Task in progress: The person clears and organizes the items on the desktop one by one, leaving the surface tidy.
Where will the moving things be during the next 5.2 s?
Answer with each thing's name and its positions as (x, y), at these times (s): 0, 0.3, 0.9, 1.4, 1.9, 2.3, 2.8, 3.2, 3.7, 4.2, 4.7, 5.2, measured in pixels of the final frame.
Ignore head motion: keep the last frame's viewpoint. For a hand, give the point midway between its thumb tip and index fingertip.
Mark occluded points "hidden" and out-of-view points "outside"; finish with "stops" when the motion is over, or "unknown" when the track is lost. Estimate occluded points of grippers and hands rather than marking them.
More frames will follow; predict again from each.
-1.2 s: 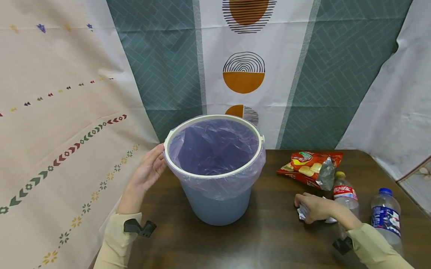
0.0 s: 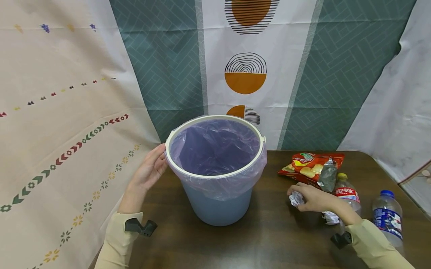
small crumpled white paper ball: (296, 199) (294, 195) (293, 188) (291, 181) (290, 175) (288, 164) (286, 155) (284, 149) (281, 141) (278, 133) (269, 131) (259, 132)
right hand: (291, 202) (288, 197) (287, 190) (285, 183) (284, 178) (283, 165) (282, 156) (279, 148) (276, 140) (274, 132) (267, 131) (259, 133)

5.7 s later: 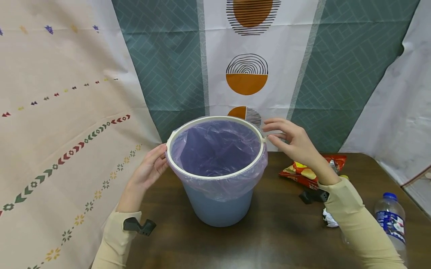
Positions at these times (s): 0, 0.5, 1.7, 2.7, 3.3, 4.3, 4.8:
right hand: (265, 135) (274, 138) (280, 157) (284, 173) (295, 182) (314, 208) (317, 215)

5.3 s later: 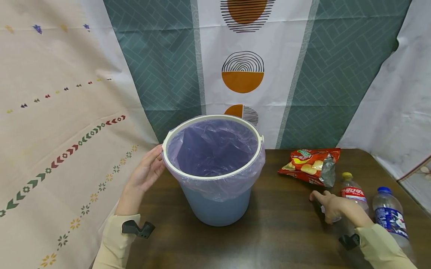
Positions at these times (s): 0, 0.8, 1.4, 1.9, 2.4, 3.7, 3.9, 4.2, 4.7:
larger crumpled white paper: (327, 211) (317, 199) (311, 194) (289, 208) (289, 208) (287, 193) (288, 187) (290, 184) (290, 177)
right hand: (319, 210) (312, 200) (306, 197) (299, 191) (283, 199) (280, 188) (281, 183) (283, 180) (283, 174)

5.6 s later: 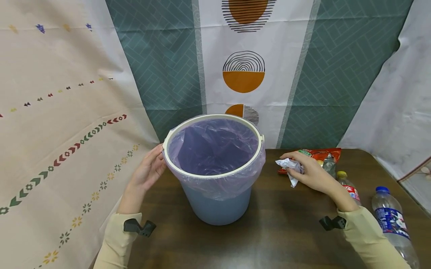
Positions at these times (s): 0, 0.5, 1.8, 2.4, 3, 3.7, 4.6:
larger crumpled white paper: (291, 168) (290, 166) (282, 149) (280, 144) (267, 135) (255, 130) (236, 158)
right hand: (284, 165) (282, 162) (274, 144) (271, 137) (261, 130) (251, 126) (243, 125)

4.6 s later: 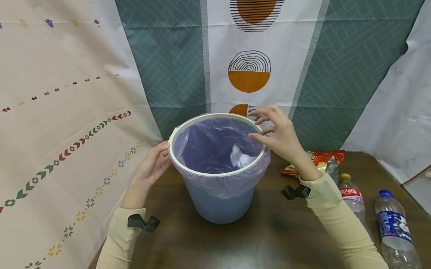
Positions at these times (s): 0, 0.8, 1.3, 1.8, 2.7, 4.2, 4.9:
right hand: (249, 125) (276, 122) (283, 129) (277, 140) (296, 180) unknown

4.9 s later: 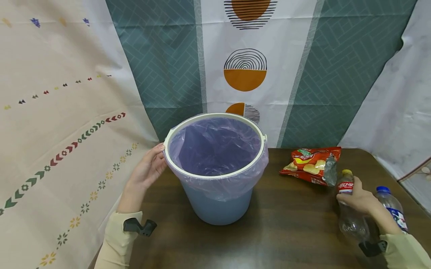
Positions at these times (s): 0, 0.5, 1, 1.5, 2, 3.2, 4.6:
Coca-Cola bottle with yellow cap: (350, 205) (353, 195) (349, 185) (344, 181) (335, 180) (316, 177) (307, 166)
right hand: (347, 185) (355, 175) (354, 167) (348, 163) (336, 162) (315, 158) (303, 144)

